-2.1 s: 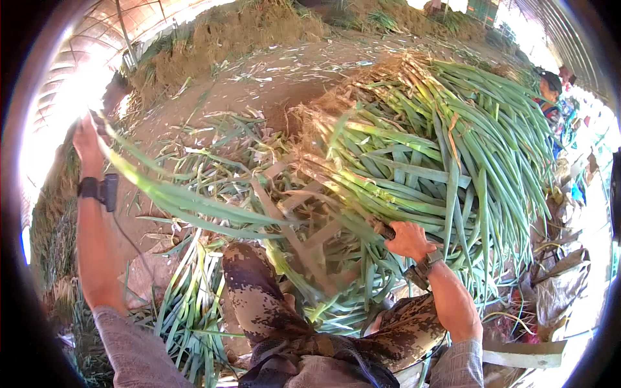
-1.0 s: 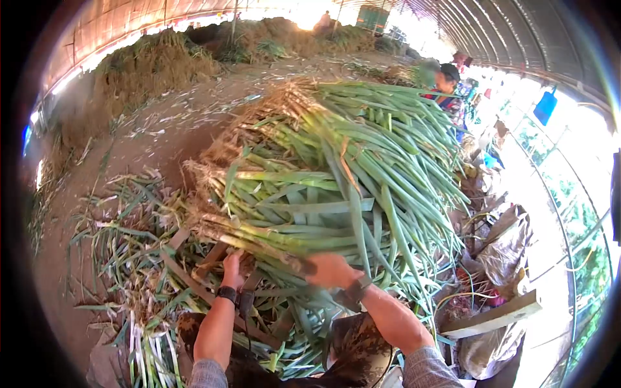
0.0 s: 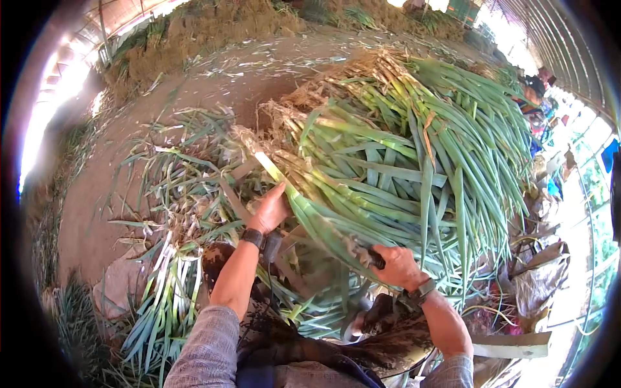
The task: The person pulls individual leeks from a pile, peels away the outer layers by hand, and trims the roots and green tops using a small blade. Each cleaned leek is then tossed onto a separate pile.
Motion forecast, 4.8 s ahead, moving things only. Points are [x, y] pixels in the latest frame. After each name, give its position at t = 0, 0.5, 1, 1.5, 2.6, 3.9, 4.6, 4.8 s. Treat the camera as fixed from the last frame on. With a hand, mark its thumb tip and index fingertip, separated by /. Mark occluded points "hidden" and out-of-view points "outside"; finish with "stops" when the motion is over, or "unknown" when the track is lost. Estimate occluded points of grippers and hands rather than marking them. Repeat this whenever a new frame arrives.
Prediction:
small knife with dark handle: [365, 252] [368, 251] [387, 261] [381, 256] [358, 227] [349, 231] [359, 236] [365, 224]
thick leek with white stalk: [303, 209] [317, 212] [339, 231] [327, 232] [332, 201] [329, 223] [331, 219] [330, 218]
left hand: [283, 179]/[294, 182] [299, 194]/[319, 197] [319, 210]/[336, 212] [303, 211]/[314, 215] [304, 175]/[319, 179] [327, 212]/[334, 210] [325, 208]/[330, 204] [321, 207]/[326, 200]
right hand: [373, 263]/[376, 250] [373, 263]/[378, 247] [398, 271]/[397, 260] [387, 269]/[386, 252] [365, 237]/[367, 219] [358, 238]/[358, 222] [367, 246]/[366, 228] [369, 235]/[372, 216]

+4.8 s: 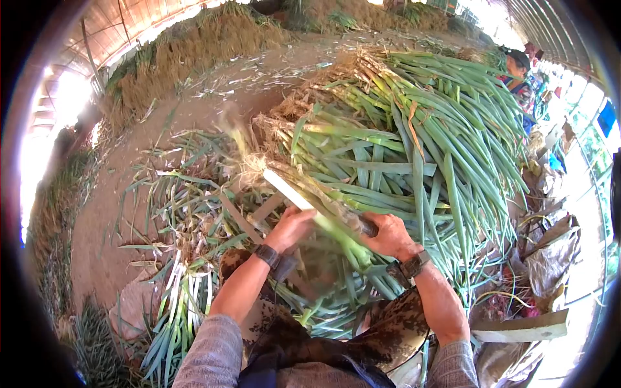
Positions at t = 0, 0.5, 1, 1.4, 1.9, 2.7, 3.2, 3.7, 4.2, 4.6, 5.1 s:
small knife with dark handle: [356, 221] [371, 234] [359, 250] [339, 242] [331, 232] [328, 223] [335, 224] [374, 238] stops
thick leek with white stalk: [322, 219] [303, 213] [277, 211] [268, 207] [280, 216] [299, 224] [289, 235] [131, 207] hidden hidden hidden
left hand: [313, 209]/[317, 203] [270, 176]/[274, 175] [225, 166]/[231, 166] [221, 168]/[232, 166] [244, 172]/[256, 173] [270, 184]/[280, 187] [238, 184]/[261, 190] [72, 136]/[76, 142] [158, 184]/[195, 172] outside/[511, 344] outside/[544, 372]
right hand: [361, 231]/[362, 213] [376, 243]/[376, 229] [372, 257]/[370, 244] [353, 249]/[347, 233] [342, 243]/[340, 224] [331, 233]/[334, 218] [342, 233]/[343, 220] [381, 251]/[383, 234] [376, 251]/[382, 232] [373, 250]/[376, 232] [377, 246]/[378, 229]

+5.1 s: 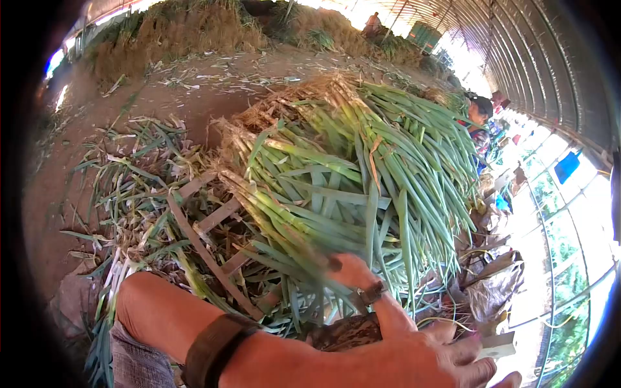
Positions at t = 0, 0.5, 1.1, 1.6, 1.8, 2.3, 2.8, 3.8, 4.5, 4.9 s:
small knife with dark handle: [326, 261] [327, 263] [315, 262] [314, 260] [306, 251] [310, 252] [323, 266] [295, 245] [320, 264] [323, 256]
slender leek with green leaves: hidden hidden hidden hidden [270, 230] [274, 230] [284, 254] [280, 253] [177, 188] [67, 232]
left hand: outside/[520, 369] [302, 324]/[317, 308] [242, 251]/[236, 251] [228, 249]/[230, 243] [237, 220]/[240, 216] [256, 213]/[251, 212] [278, 246]/[279, 240] [273, 243]/[275, 241] [139, 147]/[136, 144] [56, 131]/[51, 123]
right hand: [327, 271]/[327, 255] [329, 274]/[332, 258] [318, 268]/[321, 253] [318, 269]/[322, 258] [308, 261]/[312, 249] [311, 261]/[314, 248] [326, 274]/[328, 258] [300, 254]/[304, 243] [328, 275]/[329, 258] [331, 267]/[333, 253]

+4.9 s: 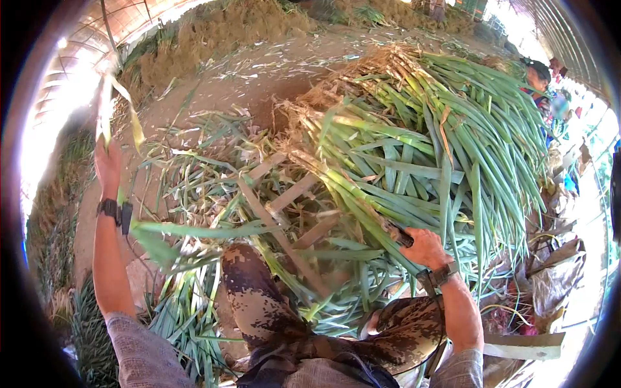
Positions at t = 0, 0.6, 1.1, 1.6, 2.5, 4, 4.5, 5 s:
small knife with dark handle: [396, 233] [378, 219] [404, 219] [409, 225] [416, 231] [376, 217] [399, 240] [405, 241]
leek with loose outer leaves: hidden [350, 201] [357, 193] [360, 192] [356, 187] [367, 222] stops
left hand: [110, 136]/[102, 132] [315, 182]/[318, 183] [336, 173]/[334, 170] [344, 176]/[349, 177] [332, 161]/[333, 164] [376, 223]/[376, 221] [363, 209]/[370, 212] [354, 196]/[353, 190]
right hand: [403, 244]/[405, 229] [382, 229]/[384, 215] [405, 230]/[408, 219] [410, 237]/[414, 224] [414, 242]/[419, 229] [379, 226]/[383, 214] [403, 249]/[406, 237] [412, 251]/[413, 239]

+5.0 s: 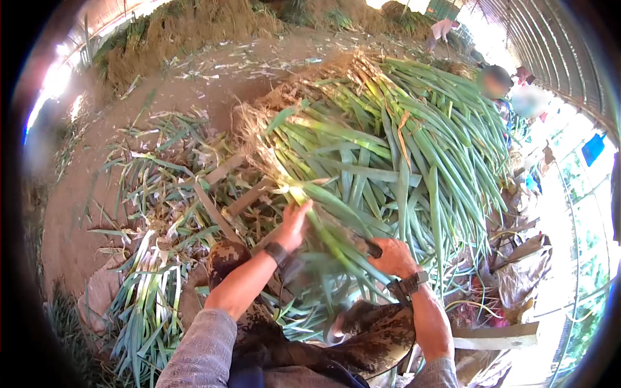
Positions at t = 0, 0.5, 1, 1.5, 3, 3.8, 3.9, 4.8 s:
small knife with dark handle: [364, 244] [350, 233] [347, 235] [343, 228] [349, 228] [333, 213] [332, 213] [318, 210]
leek with loose outer leaves: [320, 228] [326, 223] [320, 217] [323, 215] [320, 222] [321, 224] [322, 226] [312, 225]
left hand: [310, 200]/[309, 195] [314, 208]/[316, 206] [297, 191]/[308, 194] [319, 210]/[320, 216] [305, 195]/[307, 193] [299, 194]/[303, 190] [298, 189]/[303, 188] [282, 180]/[297, 179]
right hand: [371, 253]/[371, 242] [355, 242]/[358, 231] [350, 243]/[352, 227] [347, 236]/[351, 226] [355, 237]/[358, 230] [340, 225]/[343, 218] [342, 224]/[344, 217] [326, 221]/[329, 209]

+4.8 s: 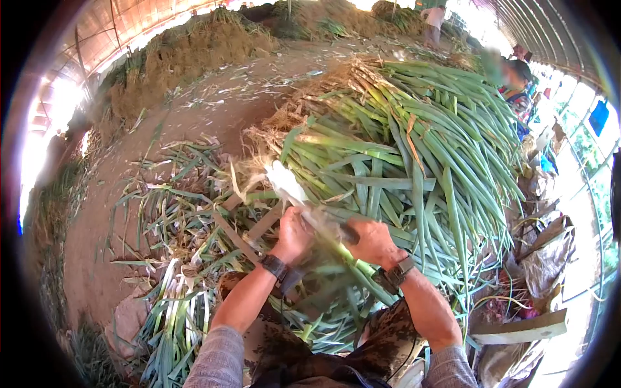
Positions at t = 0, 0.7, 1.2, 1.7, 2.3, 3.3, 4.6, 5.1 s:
small knife with dark handle: [336, 228] [348, 261] [379, 247] [354, 234] [358, 236] [387, 268] [376, 253] [360, 245]
leek with loose outer leaves: [332, 242] [301, 239] [189, 200] [159, 322] hidden hidden hidden hidden
leek with rooted pale stalk: hidden hidden hidden [316, 223] [317, 222] [333, 245] [345, 245] [343, 248]
left hand: [297, 203]/[311, 199] [227, 182]/[250, 185] [107, 137]/[101, 130] [151, 226]/[151, 231] [290, 193]/[289, 195] [306, 215]/[308, 215] [311, 215]/[326, 215] [329, 230]/[329, 228]
right hand: [345, 238]/[347, 225] [359, 268]/[357, 255] [380, 262]/[381, 249] [364, 243]/[368, 237] [359, 246]/[366, 236] [390, 274]/[397, 268] [382, 258]/[385, 252] [365, 254]/[370, 244]

